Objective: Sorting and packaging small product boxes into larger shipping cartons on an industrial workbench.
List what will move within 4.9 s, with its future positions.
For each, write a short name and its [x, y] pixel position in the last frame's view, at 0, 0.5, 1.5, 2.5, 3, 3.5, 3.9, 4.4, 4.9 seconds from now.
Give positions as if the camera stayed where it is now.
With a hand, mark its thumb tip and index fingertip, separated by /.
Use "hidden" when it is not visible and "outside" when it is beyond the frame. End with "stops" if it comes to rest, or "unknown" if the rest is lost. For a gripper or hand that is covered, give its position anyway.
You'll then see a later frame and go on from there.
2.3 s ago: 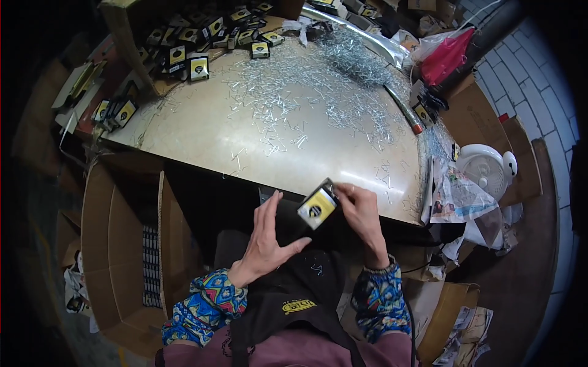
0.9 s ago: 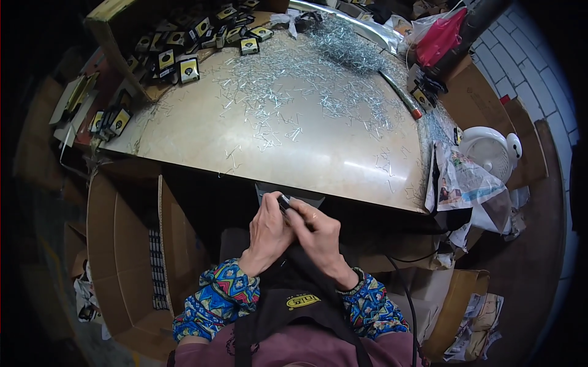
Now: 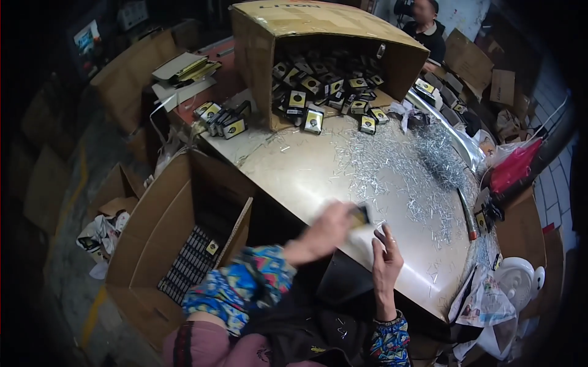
small black and yellow box: [358, 217] [245, 136] stops
small black and yellow box: [313, 121] [311, 112] [289, 281] [316, 300] [315, 295] [330, 290] [335, 292] [345, 280] [348, 274]
left hand: [349, 221]/[349, 205] [319, 126]/[307, 115] [290, 269]/[292, 265] [317, 313]/[312, 294] [322, 304]/[320, 282] [335, 305]/[334, 268] [342, 298]/[336, 271] [340, 297]/[345, 262] [349, 288]/[345, 257]
right hand: [376, 243]/[384, 229] [356, 198]/[368, 186] [388, 235]/[396, 218] [324, 309]/[321, 292] [342, 299]/[343, 287] [351, 292]/[349, 282] [348, 292]/[347, 283] [362, 284]/[360, 274] [363, 278]/[377, 264]

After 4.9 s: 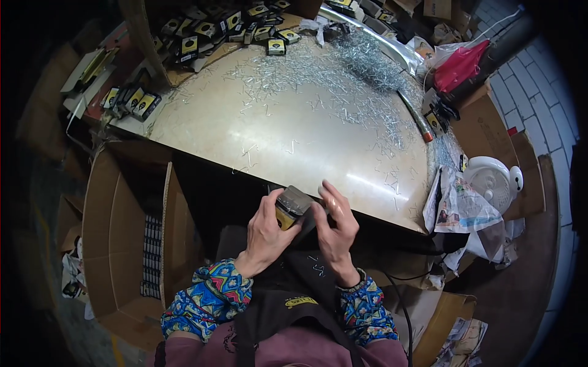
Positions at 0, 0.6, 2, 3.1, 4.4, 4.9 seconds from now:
small black and yellow box: [290, 208] [294, 211] [297, 212] [295, 207] [297, 211] [335, 173]
left hand: [300, 222]/[282, 190] [299, 226]/[288, 190] [301, 230]/[290, 190] [305, 216]/[290, 189] [306, 218]/[293, 197] [305, 207]/[293, 174]
right hand: [309, 207]/[319, 188] [308, 211]/[308, 201] [314, 208]/[313, 200] [304, 213]/[305, 200] [307, 216]/[304, 204] [351, 180]/[352, 163]

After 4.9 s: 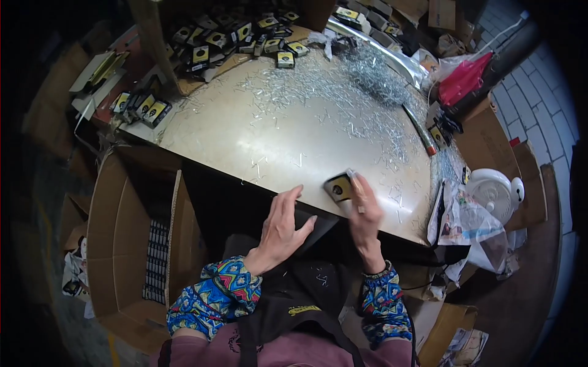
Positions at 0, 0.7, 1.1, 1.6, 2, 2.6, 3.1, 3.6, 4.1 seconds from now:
small black and yellow box: [341, 188] [167, 117] [159, 103] [151, 115] stops
small black and yellow box: [285, 60] [285, 60] [285, 60] [285, 60] [292, 71] [249, 145] [260, 256] [282, 265] [279, 263]
left hand: [311, 220]/[300, 188] [166, 110]/[157, 116] [171, 115]/[160, 109] [281, 68]/[272, 65] [280, 79]/[282, 64] [248, 119]/[254, 130] [258, 246]/[261, 241] [280, 257]/[282, 250] [286, 268]/[274, 258]
right hand: [356, 195]/[357, 178] [334, 180]/[337, 167] [335, 181]/[335, 170] [332, 186]/[333, 173] [360, 148]/[366, 137] [342, 182]/[345, 167] [310, 176]/[325, 156] [320, 233]/[313, 217] [299, 261]/[293, 248]

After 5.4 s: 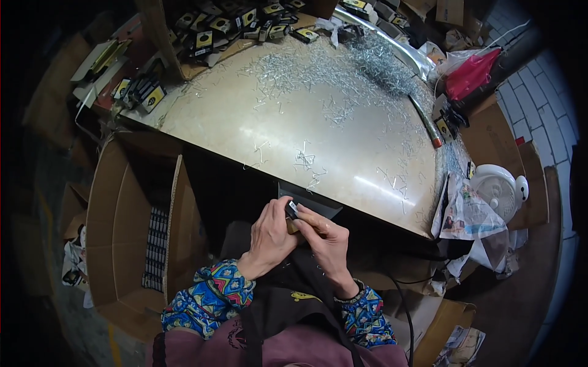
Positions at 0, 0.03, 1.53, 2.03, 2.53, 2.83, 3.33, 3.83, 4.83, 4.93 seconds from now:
small black and yellow box: [292, 216] [293, 217] [367, 181] [175, 95] stops
small black and yellow box: hidden hidden hidden hidden [197, 25] [263, 106] [236, 131] [261, 249] [282, 249] [281, 247]
left hand: [299, 227]/[287, 199] [300, 228]/[287, 200] [317, 201]/[300, 167] [210, 81]/[212, 67] [198, 44]/[206, 38] [259, 110]/[257, 93] [229, 109]/[246, 115] [263, 237]/[263, 234] [289, 259]/[277, 243] [283, 261]/[274, 242]
right hand: [300, 225]/[299, 213] [300, 225]/[300, 212] [371, 188]/[372, 174] [292, 145]/[295, 123] [348, 128]/[355, 112] [363, 142]/[368, 127] [330, 152]/[337, 135] [297, 173]/[310, 150] [292, 255]/[285, 234] [288, 265]/[277, 246]

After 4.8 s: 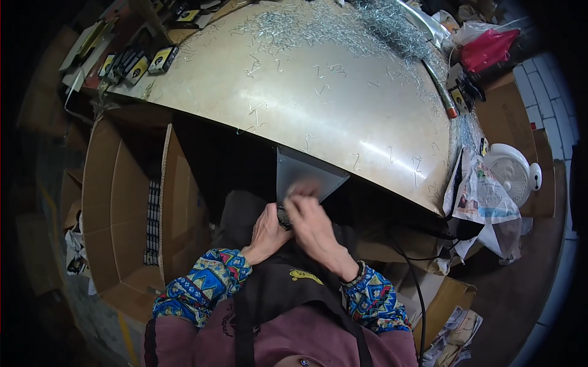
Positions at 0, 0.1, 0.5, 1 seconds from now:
small black and yellow box: [284, 218] [283, 216] [271, 212] [323, 181]
left hand: [292, 228]/[279, 211] [286, 231]/[275, 210] [287, 218]/[268, 186] [296, 186]/[279, 139]
right hand: [295, 225]/[287, 203] [290, 237]/[278, 216] [314, 212]/[309, 195] [341, 178]/[341, 171]

